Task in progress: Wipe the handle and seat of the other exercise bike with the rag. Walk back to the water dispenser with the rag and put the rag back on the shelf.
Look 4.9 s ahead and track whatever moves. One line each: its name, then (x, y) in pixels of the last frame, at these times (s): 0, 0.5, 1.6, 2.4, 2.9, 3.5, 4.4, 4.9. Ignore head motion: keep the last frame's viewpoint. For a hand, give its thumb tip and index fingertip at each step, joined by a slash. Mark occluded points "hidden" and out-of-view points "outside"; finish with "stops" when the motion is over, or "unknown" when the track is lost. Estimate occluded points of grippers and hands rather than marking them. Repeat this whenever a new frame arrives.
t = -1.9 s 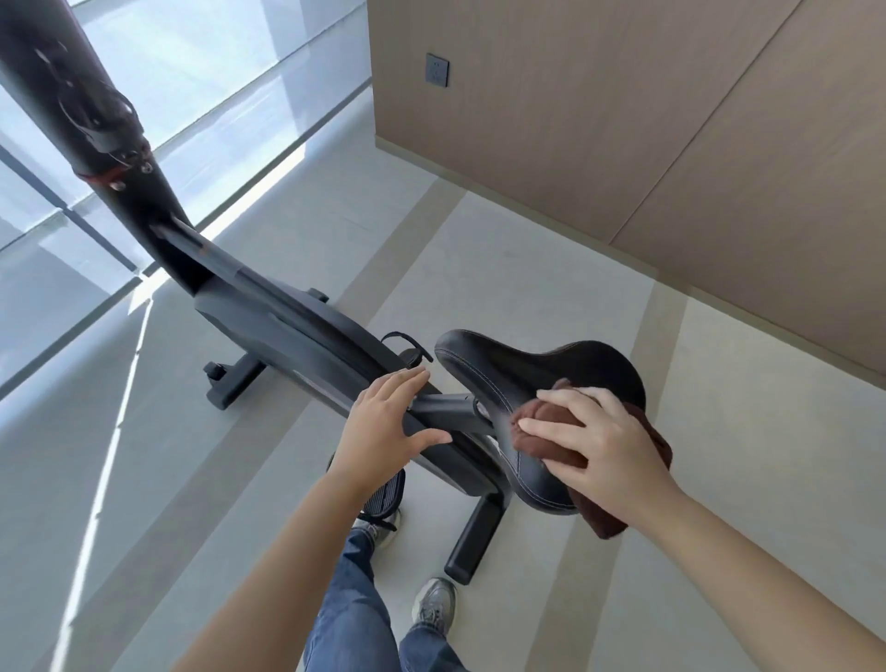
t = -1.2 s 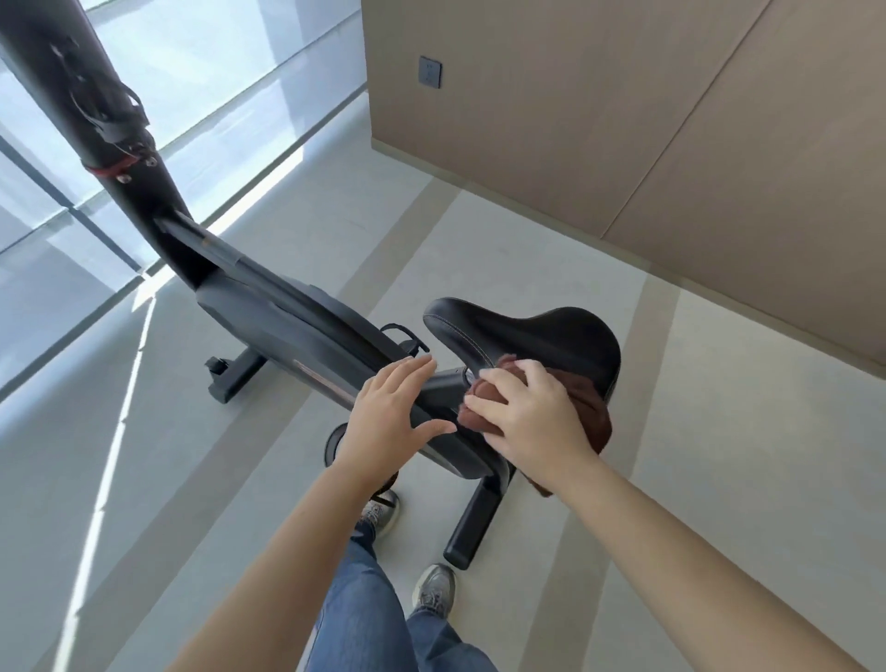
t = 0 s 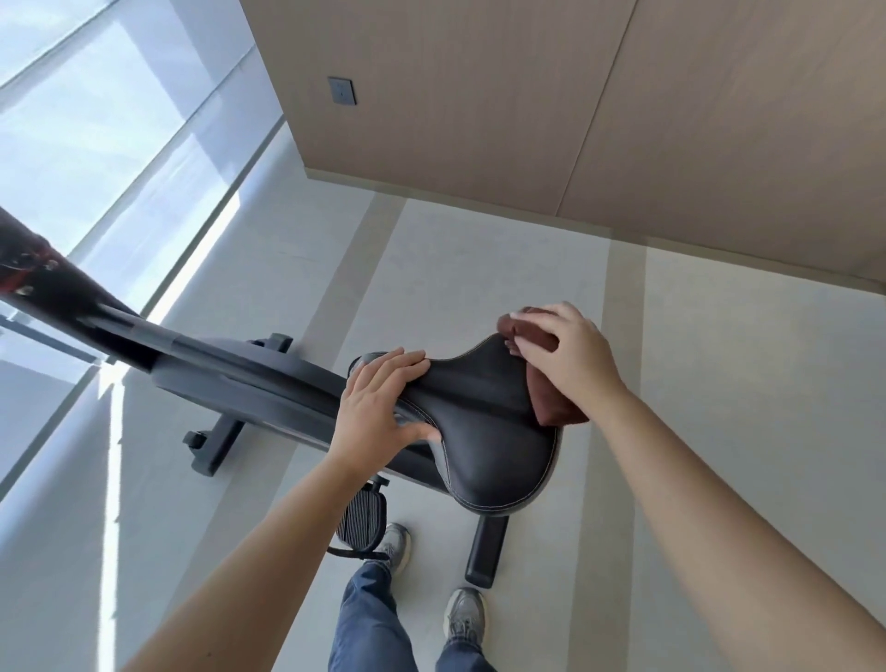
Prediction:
brown cloth rag: (544, 371) (557, 389) (559, 357) (520, 472) (488, 421) (479, 416) outside hidden
left hand: (455, 425)/(427, 359) (452, 429)/(426, 356) (456, 425)/(427, 362) (444, 428)/(427, 359) (437, 416)/(431, 353) (429, 423)/(432, 357) (688, 588)/(718, 499) unknown
right hand: (520, 334)/(513, 311) (546, 353)/(542, 326) (517, 334)/(509, 324) (527, 437)/(562, 418) (474, 413)/(490, 353) (454, 429)/(493, 344) (743, 645)/(861, 615) unknown

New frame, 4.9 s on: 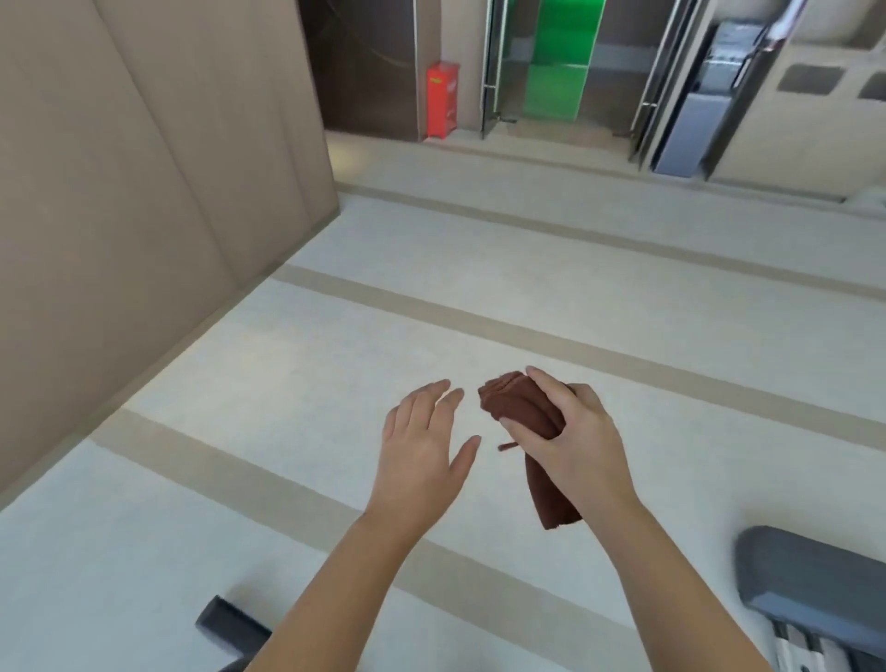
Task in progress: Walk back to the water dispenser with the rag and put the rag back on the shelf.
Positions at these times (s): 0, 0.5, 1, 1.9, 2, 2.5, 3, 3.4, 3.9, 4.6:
brown cloth rag: (537, 434) (704, 365) (699, 226) (843, 142) (842, 134) (812, 86) (818, 68) (808, 53) (778, 30) (788, 4)
left hand: (471, 439)/(457, 396) (625, 358)/(624, 324) (641, 226)/(641, 205) (799, 138)/(799, 124) (801, 131)/(801, 118) (780, 89)/(781, 79) (794, 66)/(794, 57) (786, 50)/(784, 44) (761, 30)/(758, 26) (774, 3)/outside
right hand: (504, 417)/(526, 362) (685, 344)/(712, 313) (686, 215)/(708, 194) (836, 132)/(858, 122) (835, 124)/(857, 114) (805, 79)/(820, 69) (812, 62)/(825, 54) (803, 49)/(813, 40) (772, 26)/(782, 18) outside

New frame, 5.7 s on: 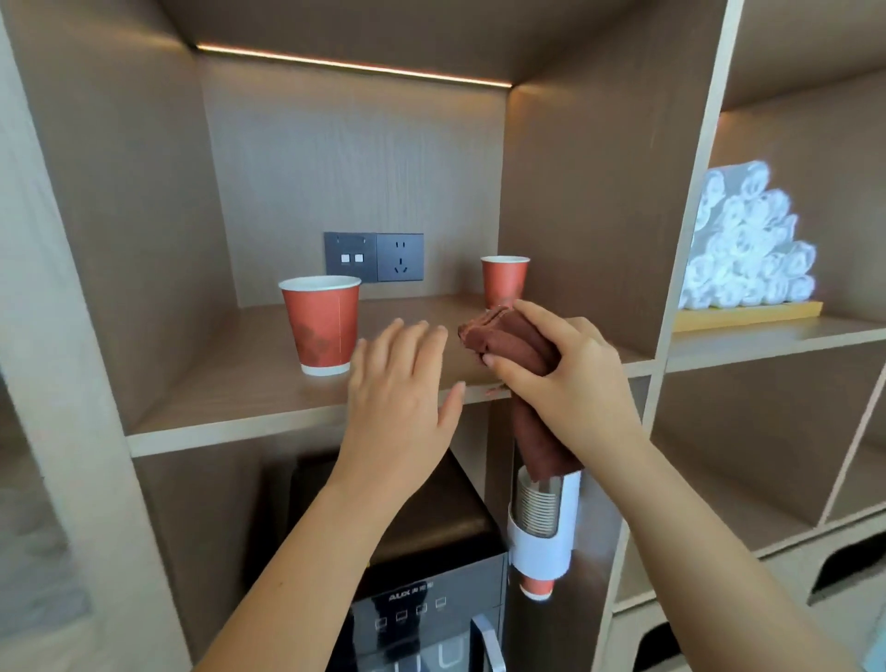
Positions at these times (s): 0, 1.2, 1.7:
brown cloth rag: (523, 377) (481, 335) (481, 329)
left hand: (453, 384)/(435, 334) (455, 348)/(428, 324) (460, 351)/(433, 330)
right hand: (491, 352)/(514, 291) (477, 347)/(464, 311) (468, 345)/(455, 315)

